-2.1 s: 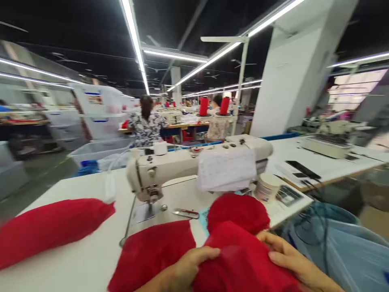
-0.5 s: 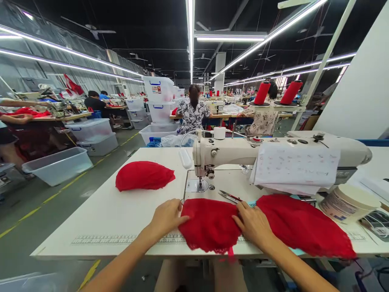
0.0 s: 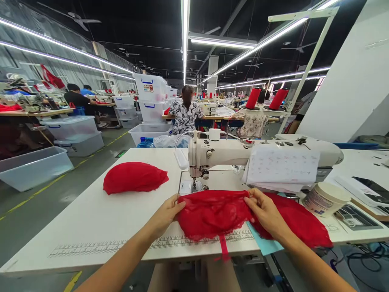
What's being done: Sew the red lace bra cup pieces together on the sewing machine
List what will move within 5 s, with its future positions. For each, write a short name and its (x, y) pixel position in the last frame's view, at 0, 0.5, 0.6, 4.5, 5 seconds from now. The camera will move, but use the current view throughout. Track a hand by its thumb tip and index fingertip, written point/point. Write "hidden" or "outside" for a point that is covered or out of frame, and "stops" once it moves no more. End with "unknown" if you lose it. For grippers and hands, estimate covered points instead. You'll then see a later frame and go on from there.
red lace bra cup piece: (214, 213) (272, 203) (285, 201) (281, 212) (274, 210)
left hand: (192, 201)/(186, 205) (214, 184)/(214, 176) (218, 182)/(220, 175) unknown
right hand: (244, 197)/(245, 201) (302, 192)/(286, 186) (316, 192)/(297, 187) (297, 249)/(280, 228) (288, 243)/(273, 225)

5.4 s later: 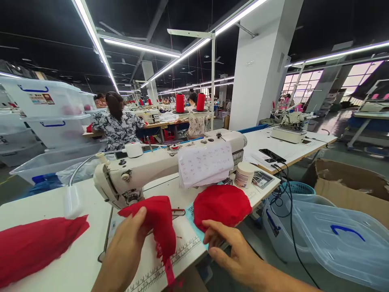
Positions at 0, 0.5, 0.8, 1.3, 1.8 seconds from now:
red lace bra cup piece: (183, 242) (183, 261) (217, 213) (221, 197) (224, 210)
right hand: (209, 250)/(199, 223) (209, 220)/(200, 232) (237, 196)/(220, 196) (242, 186)/(231, 183) (252, 204)/(247, 195)

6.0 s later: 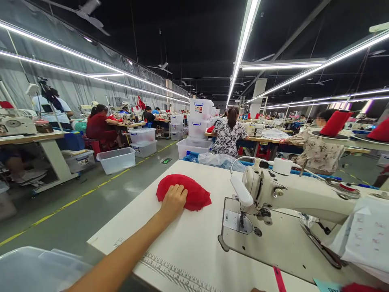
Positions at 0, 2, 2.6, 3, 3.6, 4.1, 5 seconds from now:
red lace bra cup piece: (184, 191) (238, 246) (222, 276) (218, 276) (216, 257) (215, 250) (217, 229)
left hand: (183, 193)/(185, 197) (226, 208)/(221, 211) (207, 218)/(211, 227) (229, 230)/(224, 229) (226, 208)/(222, 207) (220, 205)/(220, 202) (243, 244)/(242, 210)

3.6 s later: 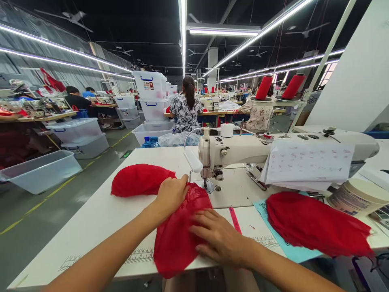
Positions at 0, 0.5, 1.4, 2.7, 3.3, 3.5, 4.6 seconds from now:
red lace bra cup piece: (181, 229) (183, 223) (183, 204) (183, 196) (184, 193) stops
left hand: (186, 184)/(183, 185) (182, 183)/(182, 181) (206, 206)/(203, 180) (183, 180)/(184, 174) (200, 224)/(202, 202) (202, 229)/(206, 204) (201, 224)/(205, 205)
right hand: (196, 246)/(191, 233) (209, 233)/(204, 242) (211, 197)/(207, 201) (213, 194)/(206, 195) (214, 193)/(209, 195) (213, 191)/(207, 194) (210, 195)/(204, 196)

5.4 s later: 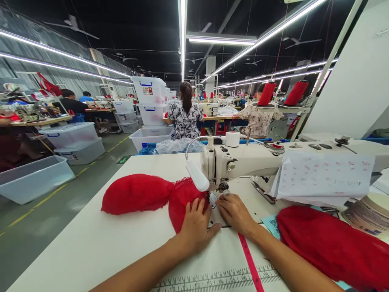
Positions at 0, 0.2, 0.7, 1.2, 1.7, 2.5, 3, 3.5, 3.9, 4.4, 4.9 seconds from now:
red lace bra cup piece: (187, 203) (189, 207) (189, 209) (187, 219) (190, 219) (186, 215) (186, 215) (185, 215) (185, 213) (184, 211) (184, 209)
left hand: (218, 225)/(211, 206) (196, 217)/(201, 208) (181, 202)/(183, 194) (177, 208)/(177, 206) (175, 203)/(169, 204) (201, 222)/(206, 223) (199, 221)/(207, 221) (206, 229)/(214, 222) (201, 236)/(213, 225) (197, 234)/(211, 226) (205, 231)/(212, 215)
right hand: (221, 205)/(214, 204) (220, 206)/(213, 206) (217, 210)/(209, 211) (203, 239)/(194, 224) (214, 290)/(207, 278) (217, 216)/(209, 216) (218, 216)/(218, 224) (219, 214)/(211, 215) (218, 215)/(210, 217) (215, 214)/(209, 216) (216, 209)/(211, 209)

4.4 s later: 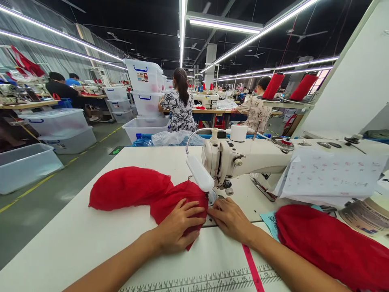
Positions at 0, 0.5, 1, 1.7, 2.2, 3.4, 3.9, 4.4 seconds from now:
red lace bra cup piece: (181, 209) (182, 206) (182, 202) (184, 201) (182, 199) (185, 199) (184, 196) (183, 194)
left hand: (195, 234)/(211, 225) (204, 230)/(211, 213) (209, 218)/(209, 203) (207, 238)/(209, 224) (209, 223)/(209, 208) (196, 219)/(204, 224) (198, 215)/(206, 218) (198, 211)/(207, 208)
right hand: (214, 212)/(207, 214) (216, 207)/(210, 207) (220, 204)/(214, 204) (215, 213)/(208, 215) (217, 206)/(211, 207) (218, 210)/(208, 211) (216, 207)/(210, 209) (217, 207)/(209, 207)

